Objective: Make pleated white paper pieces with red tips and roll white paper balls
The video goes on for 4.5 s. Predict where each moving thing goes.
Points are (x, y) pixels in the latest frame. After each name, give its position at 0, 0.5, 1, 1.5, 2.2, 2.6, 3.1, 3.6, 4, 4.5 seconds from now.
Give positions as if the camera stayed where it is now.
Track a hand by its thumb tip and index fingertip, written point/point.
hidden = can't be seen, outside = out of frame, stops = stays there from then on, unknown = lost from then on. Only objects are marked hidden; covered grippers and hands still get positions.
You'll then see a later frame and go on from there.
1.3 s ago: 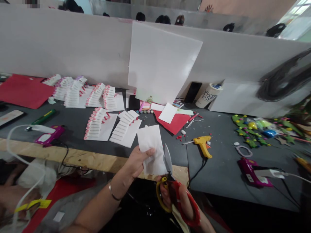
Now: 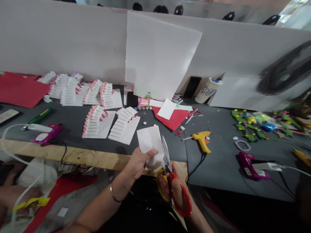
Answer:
red and yellow scissors: (169, 171) (169, 169) (169, 167) (168, 167) (186, 152) (184, 148) (185, 144) stops
folded white paper: (151, 146) (152, 147) (153, 148) (152, 148) (139, 144) (140, 144) (154, 158) (152, 156) (152, 153) (153, 153)
left hand: (158, 151)/(157, 147) (160, 154)/(159, 149) (162, 156)/(160, 152) (159, 156)/(159, 152) (140, 144)/(142, 139) (137, 141)/(139, 136) (141, 157)/(140, 151) (132, 155)/(139, 156) (137, 157)/(139, 158) (138, 153)/(135, 158)
right hand: (172, 178)/(167, 176) (176, 178)/(170, 176) (177, 175)/(170, 174) (168, 173)/(170, 174) (177, 159)/(186, 152) (183, 153)/(185, 148) (168, 163)/(165, 155) (171, 155)/(164, 157) (168, 158)/(166, 159) (167, 155)/(167, 158)

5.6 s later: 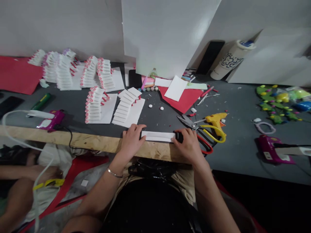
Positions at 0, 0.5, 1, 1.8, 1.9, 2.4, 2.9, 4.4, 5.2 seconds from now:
red and yellow scissors: (197, 127) (197, 127) (197, 127) (197, 127) (197, 127) (197, 127) (193, 129) (166, 153) (165, 156)
folded white paper: (158, 137) (162, 135) (163, 128) (150, 133) (150, 132) (150, 127) (143, 123) (144, 120) (144, 121)
left hand: (143, 136)/(144, 129) (147, 139)/(147, 138) (159, 143)/(154, 140) (147, 114)/(147, 114) (139, 108)/(139, 107) (151, 126)/(151, 127) (145, 120)/(145, 119) (147, 119)/(147, 117) (147, 120)/(148, 118)
right hand: (174, 137)/(175, 133) (174, 134)/(180, 135) (160, 125)/(158, 125) (148, 143)/(150, 152) (148, 144)/(150, 152) (151, 147)/(151, 156) (200, 140)/(196, 134) (179, 160)/(157, 158) (176, 162)/(160, 164)

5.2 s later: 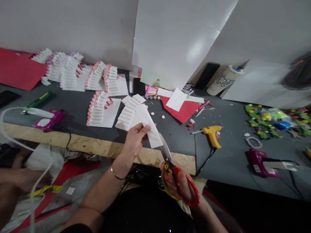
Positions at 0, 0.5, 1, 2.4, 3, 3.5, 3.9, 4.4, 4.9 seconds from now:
red and yellow scissors: (170, 164) (170, 162) (173, 161) (174, 159) (173, 156) (174, 154) (174, 155) (178, 152) (202, 139)
folded white paper: (150, 127) (153, 129) (157, 132) (161, 137) (162, 140) (163, 144) (162, 144) (163, 148) (153, 131)
left hand: (153, 127)/(152, 125) (156, 130)/(156, 128) (160, 133)/(160, 130) (165, 138)/(164, 135) (166, 140)/(166, 139) (167, 144)/(167, 144) (167, 145)/(167, 146) (166, 149)/(165, 149) (158, 130)/(158, 127)
right hand: (180, 170)/(162, 172) (183, 174)/(160, 168) (185, 167)/(160, 166) (182, 165)/(169, 144) (181, 164)/(170, 143) (183, 162)/(173, 139) (182, 161)/(172, 141) (179, 155)/(175, 140) (200, 142)/(202, 134)

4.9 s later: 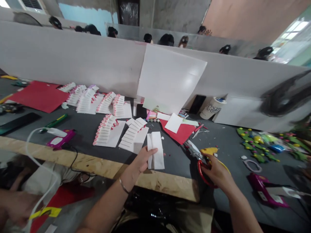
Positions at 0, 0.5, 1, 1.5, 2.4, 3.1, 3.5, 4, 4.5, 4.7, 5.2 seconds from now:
red and yellow scissors: (203, 161) (211, 152) (214, 153) stops
folded white paper: (155, 151) (164, 149) (161, 148) (158, 148) (159, 158) (156, 165) (157, 165) (156, 164) (156, 164) (156, 164) (159, 165)
white paper strip: hidden hidden (170, 143) (180, 144) stops
left hand: (160, 149)/(160, 147) (166, 146)/(165, 145) (164, 144)/(164, 146) (161, 145)/(156, 149) (152, 159)/(151, 162) (146, 166)/(147, 167) (145, 163)/(145, 165) (144, 160)/(142, 164) (144, 161)/(141, 163) (144, 161)/(141, 163) (143, 163)/(146, 164)
right hand: (202, 164)/(203, 156) (209, 156)/(215, 151) (167, 141)/(167, 143) (180, 138)/(181, 144) (169, 159)/(167, 148) (170, 171)/(163, 169) (168, 168)/(166, 170) (169, 165)/(170, 169) (168, 164)/(171, 170) (169, 164)/(172, 170) (172, 165)/(169, 166)

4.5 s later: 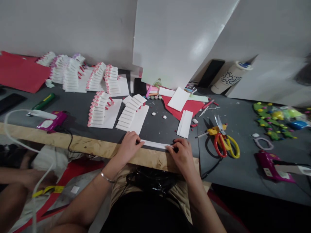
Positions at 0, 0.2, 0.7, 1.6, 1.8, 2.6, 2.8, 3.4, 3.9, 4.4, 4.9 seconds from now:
left hand: (142, 142)/(139, 145) (142, 142)/(139, 144) (141, 144)/(145, 145) (147, 145)/(145, 145) (148, 145)/(147, 144) (144, 144)/(144, 145) (144, 143)/(143, 145) (143, 143)/(141, 145) (145, 140)/(141, 142) (143, 141)/(147, 142) (147, 145)/(155, 146)
right hand: (168, 145)/(171, 149) (168, 144)/(172, 149) (172, 145)/(169, 146) (168, 148)/(167, 152) (168, 147)/(168, 151) (174, 149)/(170, 150) (173, 149)/(170, 150) (172, 146)/(173, 148) (171, 145)/(172, 147) (173, 145)/(170, 145) (173, 145)/(168, 146)

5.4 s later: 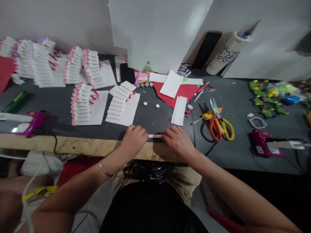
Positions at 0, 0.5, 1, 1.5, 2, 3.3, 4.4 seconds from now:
folded white paper: (155, 136) (154, 136) (155, 136) (157, 135) (162, 132) (157, 133) (157, 136)
left hand: (148, 138)/(145, 141) (147, 135)/(145, 138) (145, 135)/(146, 135) (152, 136)/(155, 132) (159, 135)/(159, 135) (147, 134)/(149, 135) (147, 133)/(146, 135)
right hand: (162, 138)/(163, 141) (162, 135)/(163, 138) (163, 134)/(163, 135) (164, 134)/(164, 136) (167, 132)/(166, 134) (168, 137)/(164, 137) (169, 136)/(170, 137)

